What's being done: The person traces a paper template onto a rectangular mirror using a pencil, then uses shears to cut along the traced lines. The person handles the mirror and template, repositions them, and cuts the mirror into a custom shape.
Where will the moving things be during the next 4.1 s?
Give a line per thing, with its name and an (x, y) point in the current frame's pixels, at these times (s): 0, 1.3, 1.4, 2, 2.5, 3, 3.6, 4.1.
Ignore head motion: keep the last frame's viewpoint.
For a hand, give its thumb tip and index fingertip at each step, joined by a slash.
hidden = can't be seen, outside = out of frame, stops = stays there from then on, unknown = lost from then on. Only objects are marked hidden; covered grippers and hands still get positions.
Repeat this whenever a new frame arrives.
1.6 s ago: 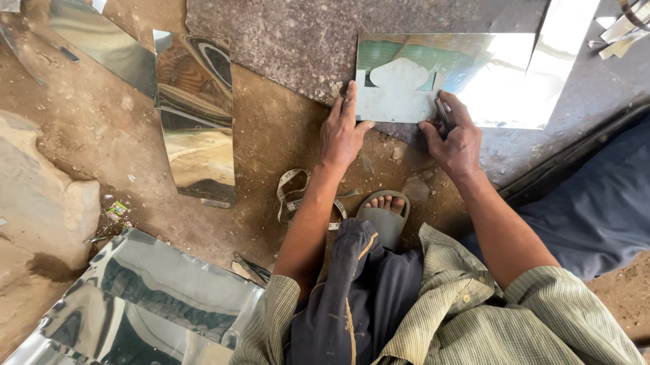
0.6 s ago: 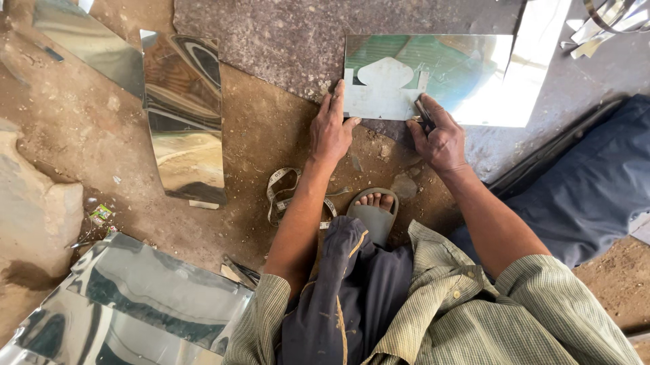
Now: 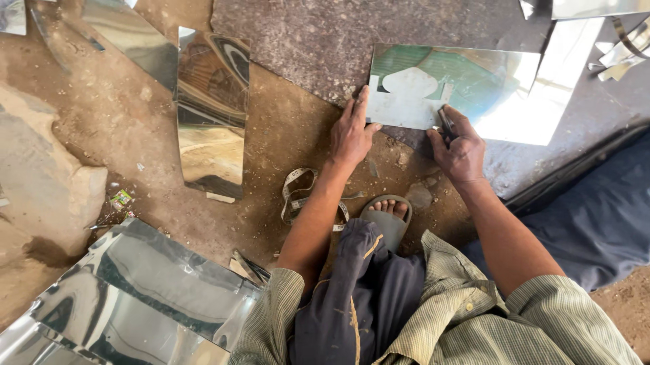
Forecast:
pale cut-out template: (408, 101) (407, 95) (408, 100) (414, 100) hidden hidden hidden (428, 88)
dark pencil-like scriber: (446, 124) (462, 120) (506, 122) (473, 78) (388, 103) (383, 105) (380, 114) (356, 121)
left hand: (380, 126)/(365, 84) (424, 117)/(411, 96) (427, 112)/(399, 97) (428, 122)/(419, 105) (435, 143)/(430, 138) (429, 142)/(423, 141) (430, 141)/(427, 143) (435, 132)/(430, 125)
right hand: (430, 131)/(448, 107) (447, 123)/(454, 125) (468, 113)/(467, 128) (433, 93)/(434, 87) (384, 124)/(383, 108) (381, 124)/(381, 119) (383, 124)/(380, 120) (369, 127)/(371, 127)

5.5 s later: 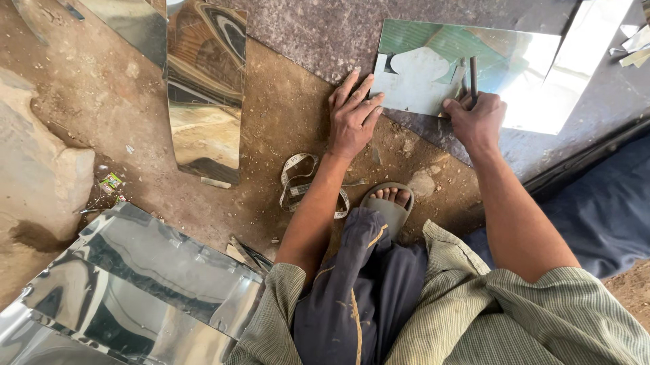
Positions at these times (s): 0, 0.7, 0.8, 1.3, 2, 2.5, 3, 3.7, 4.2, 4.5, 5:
dark pencil-like scriber: (473, 81) (472, 82) (472, 82) (473, 83) (471, 88) (399, 144) (401, 143) (382, 151) (412, 152) (417, 151) (409, 152)
left hand: (380, 108)/(382, 96) (369, 95)/(378, 92) (368, 87)/(377, 88) (371, 99)/(375, 70) (419, 108)/(386, 78) (419, 105)/(398, 83) (414, 109)/(415, 94) (419, 107)/(390, 77) (414, 106)/(386, 80) (417, 110)/(385, 77) (412, 109)/(400, 83)
right hand: (450, 103)/(455, 111) (447, 103)/(456, 113) (447, 104)/(455, 113) (446, 102)/(454, 113) (451, 101)/(458, 115) (378, 134)/(374, 133) (381, 130)/(376, 134) (372, 132)/(375, 141) (400, 136)/(392, 142) (409, 139)/(401, 146) (399, 142)/(397, 149)

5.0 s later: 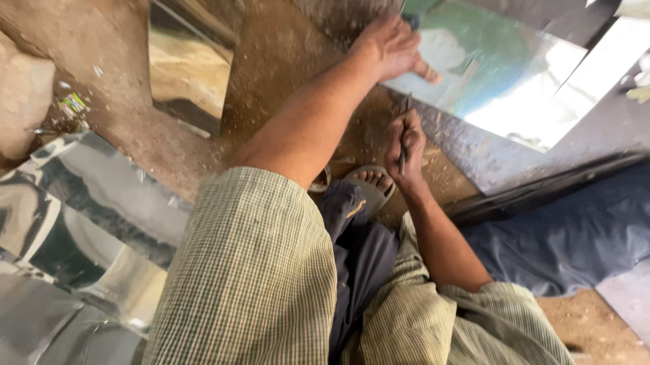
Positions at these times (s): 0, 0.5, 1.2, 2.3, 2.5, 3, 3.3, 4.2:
dark pencil-like scriber: (403, 137) (415, 135) (423, 133) (459, 141) (460, 140) (473, 140) (519, 137) (488, 117)
left hand: (417, 92)/(411, 61) (422, 90)/(405, 54) (423, 82)/(401, 40) (419, 80)/(414, 53) (424, 85)/(404, 52) (419, 88)/(413, 57) (418, 82)/(411, 60) (423, 96)/(435, 69)
right hand: (396, 124)/(392, 131) (408, 119)/(402, 127) (413, 115)/(408, 124) (449, 124)/(443, 136) (450, 123)/(440, 133) (455, 130)/(453, 134) (504, 109)/(491, 125) (469, 96)/(458, 102)

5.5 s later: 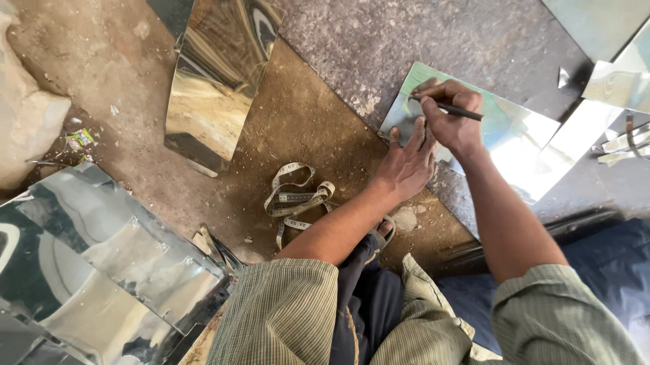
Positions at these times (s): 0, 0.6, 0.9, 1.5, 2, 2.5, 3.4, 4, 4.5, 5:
dark pencil-like scriber: (449, 108) (436, 134) (441, 129) (437, 115) (431, 84) (435, 79) (470, 87) (477, 126) (468, 157) (451, 167)
left hand: (424, 167)/(425, 146) (425, 165)/(430, 152) (432, 164)/(435, 140) (428, 158)/(435, 131) (424, 160)/(436, 138) (422, 159)/(436, 134) (421, 160)/(432, 135) (408, 162)/(425, 133) (410, 162)/(426, 143) (416, 165)/(426, 141)
right hand: (426, 100)/(423, 98) (418, 118)/(419, 115) (418, 117)/(419, 114) (426, 110)/(429, 115) (413, 101)/(415, 101) (416, 90)/(420, 93) (438, 91)/(439, 91) (459, 113)/(460, 113) (461, 134)/(464, 134) (455, 142)/(458, 143)

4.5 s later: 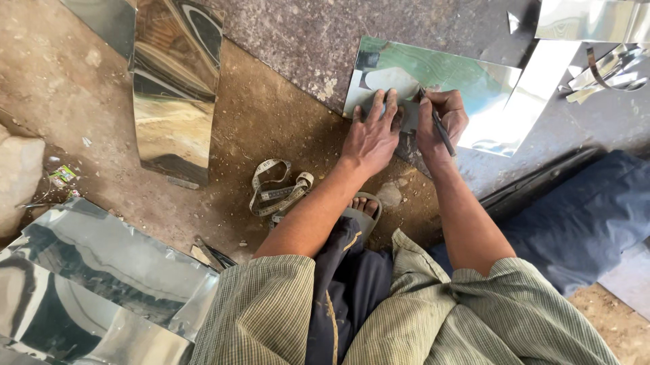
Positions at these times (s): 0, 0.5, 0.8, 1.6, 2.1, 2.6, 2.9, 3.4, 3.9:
dark pencil-like scriber: (438, 122) (423, 135) (418, 136) (446, 129) (421, 131) (456, 103) (446, 72) (496, 68) (473, 82)
left hand: (383, 138)/(396, 116) (390, 140)/(396, 114) (386, 138)/(390, 127) (382, 128)/(403, 104) (378, 133)/(391, 121) (389, 126)/(400, 101) (380, 127)/(399, 103) (382, 136)/(407, 102) (388, 124)/(418, 111)
right hand: (426, 100)/(429, 99) (421, 109)/(425, 109) (414, 112)/(419, 112) (434, 105)/(435, 106) (414, 108)/(417, 108) (430, 100)/(434, 97) (426, 88)/(431, 86) (454, 66)/(454, 66) (442, 80)/(446, 83)

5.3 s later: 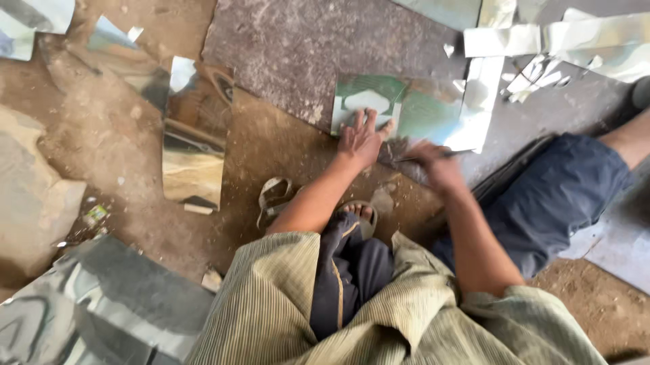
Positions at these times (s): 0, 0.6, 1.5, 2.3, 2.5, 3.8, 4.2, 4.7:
pale cut-out template: (366, 112) (338, 132) hidden outside outside hidden hidden hidden
rectangular mirror sheet with side strip: (406, 112) (406, 112) (406, 112) (406, 112) (406, 112) (423, 101) (399, 101) (325, 121)
dark pencil-like scriber: (437, 155) (398, 139) hidden outside outside hidden hidden hidden
left hand: (371, 143)/(385, 120) (331, 137)/(293, 105) (424, 58)/(418, 40) (459, 202)/(478, 200) (448, 196)/(463, 193) (305, 66)/(311, 48) (343, 144)/(347, 140) (291, 119)/(301, 116)
right hand: (419, 152)/(417, 157) (386, 138)/(378, 144) (601, 25)/(583, 28) outside outside (477, 141)/(491, 134) (456, 128)/(455, 131) (439, 145)/(450, 145)

